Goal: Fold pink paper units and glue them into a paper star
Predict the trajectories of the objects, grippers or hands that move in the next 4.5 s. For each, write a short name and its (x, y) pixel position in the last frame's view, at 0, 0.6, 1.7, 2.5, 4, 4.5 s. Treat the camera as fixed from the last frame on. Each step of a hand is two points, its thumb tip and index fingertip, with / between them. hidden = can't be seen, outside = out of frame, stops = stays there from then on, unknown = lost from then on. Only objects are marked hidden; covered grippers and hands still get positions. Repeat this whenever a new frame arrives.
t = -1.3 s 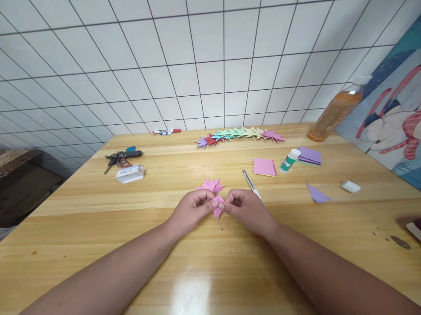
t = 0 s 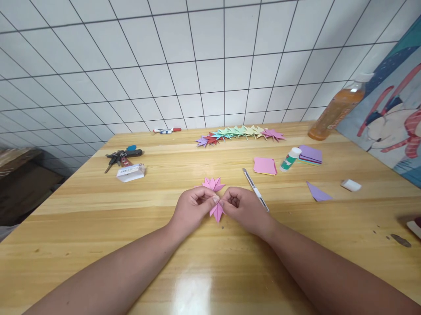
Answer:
small folded pink paper unit: (217, 210) (217, 204) (217, 198) (217, 200) (211, 190) (224, 187)
left hand: (219, 199)/(217, 203) (216, 193)/(215, 196) (215, 195)/(225, 190) (223, 204)/(225, 189) (215, 190)/(209, 172) (209, 187)/(204, 167)
right hand: (223, 203)/(224, 209) (222, 202)/(225, 207) (224, 198)/(224, 199) (225, 199)/(225, 206) (220, 201)/(221, 202) (230, 191)/(231, 198)

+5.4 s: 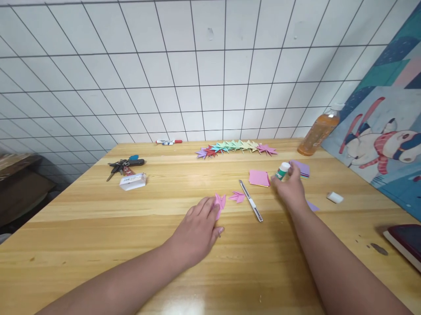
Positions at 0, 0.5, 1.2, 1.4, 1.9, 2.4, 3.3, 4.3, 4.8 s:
partly assembled pink paper star: (219, 204) (223, 210) (223, 210) (223, 210) (221, 211) (223, 211) (221, 215) (222, 214) (223, 213)
green and white glue stick: (282, 171) (251, 187) (236, 204) (235, 204) (231, 199) (241, 193) (232, 205) (275, 167) (290, 163)
left hand: (221, 226)/(222, 206) (230, 244)/(231, 213) (232, 245)/(230, 214) (232, 244)/(230, 215) (232, 244)/(231, 215) (230, 240)/(230, 220) (223, 241)/(227, 217) (225, 241)/(228, 217) (227, 234)/(228, 219)
right hand: (275, 176)/(288, 164) (248, 188)/(247, 185) (230, 205)/(233, 204) (229, 205)/(233, 205) (227, 201)/(232, 201) (238, 192)/(240, 192) (227, 205)/(231, 206) (277, 169)/(283, 164) (287, 168)/(288, 165)

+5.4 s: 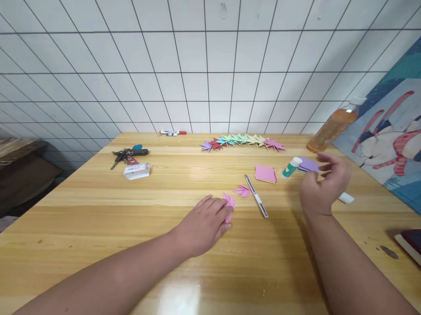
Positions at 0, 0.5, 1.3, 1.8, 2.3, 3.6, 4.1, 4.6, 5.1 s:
small folded pink paper unit: (242, 191) (245, 195) (236, 201) (235, 202) (235, 202) (235, 204) stops
left hand: (231, 225)/(235, 214) (233, 229)/(236, 215) (232, 229)/(237, 215) (233, 230)/(236, 216) (233, 230)/(238, 216) (236, 240)/(240, 211) (236, 237)/(239, 213) (222, 204)/(227, 195) (218, 195)/(220, 193)
right hand: (303, 170)/(306, 157) (249, 191)/(247, 193) (240, 200)/(243, 203) (239, 202)/(243, 206) (241, 203)/(244, 206) (234, 199)/(240, 196) (231, 195)/(241, 196) (245, 201)/(241, 198) (241, 206)/(237, 203)

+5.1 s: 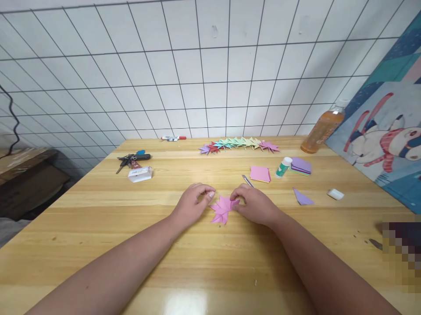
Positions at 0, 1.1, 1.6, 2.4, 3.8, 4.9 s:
partly assembled pink paper star: (223, 210) (224, 216) (224, 209) (220, 198) (215, 196) (220, 197)
left hand: (213, 194)/(216, 192) (214, 194)/(213, 198) (212, 198)/(216, 183) (218, 199)/(215, 193) (217, 201)/(213, 182) (218, 199)/(213, 179)
right hand: (236, 204)/(232, 202) (233, 215)/(235, 206) (230, 206)/(233, 197) (227, 195)/(225, 190) (236, 187)/(230, 181) (225, 197)/(228, 180)

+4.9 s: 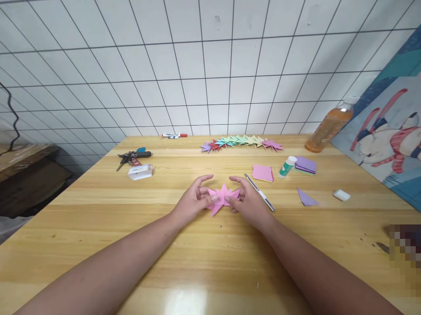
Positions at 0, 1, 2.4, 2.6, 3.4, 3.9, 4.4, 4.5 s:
partly assembled pink paper star: (222, 197) (215, 183) (207, 184) stops
pink square paper sheet: hidden (260, 172) (235, 181) (222, 192) (223, 198) stops
left hand: (220, 199)/(214, 178) (209, 195)/(213, 181) (215, 194)/(229, 206) (213, 190)/(226, 204) (225, 203)/(225, 210) (224, 200)/(222, 211) stops
right hand: (227, 197)/(229, 179) (268, 177)/(260, 171) (249, 184)/(241, 182) (233, 199)/(225, 198) (230, 195)/(229, 197) (227, 195)/(224, 197) stops

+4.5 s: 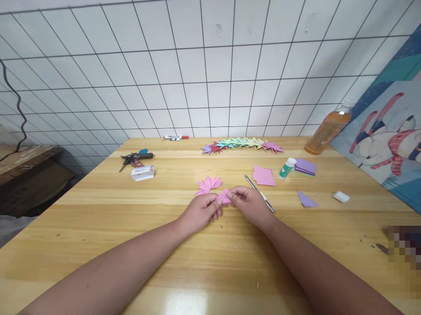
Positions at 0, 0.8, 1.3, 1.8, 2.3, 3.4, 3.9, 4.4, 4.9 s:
pink square paper sheet: (224, 197) (224, 198) (225, 191) stops
left hand: (224, 201)/(222, 211) (224, 202)/(223, 212) (221, 196)/(220, 208) (219, 193)/(219, 202) (221, 197)/(222, 206) (222, 202)/(223, 208) (221, 199)/(221, 208) stops
right hand: (228, 194)/(226, 200) (228, 195)/(227, 201) (221, 200)/(223, 198) (237, 186)/(240, 190) (225, 195)/(227, 198) (229, 194)/(232, 198) (237, 185)/(235, 193) (231, 193)/(225, 184) (233, 196)/(225, 193)

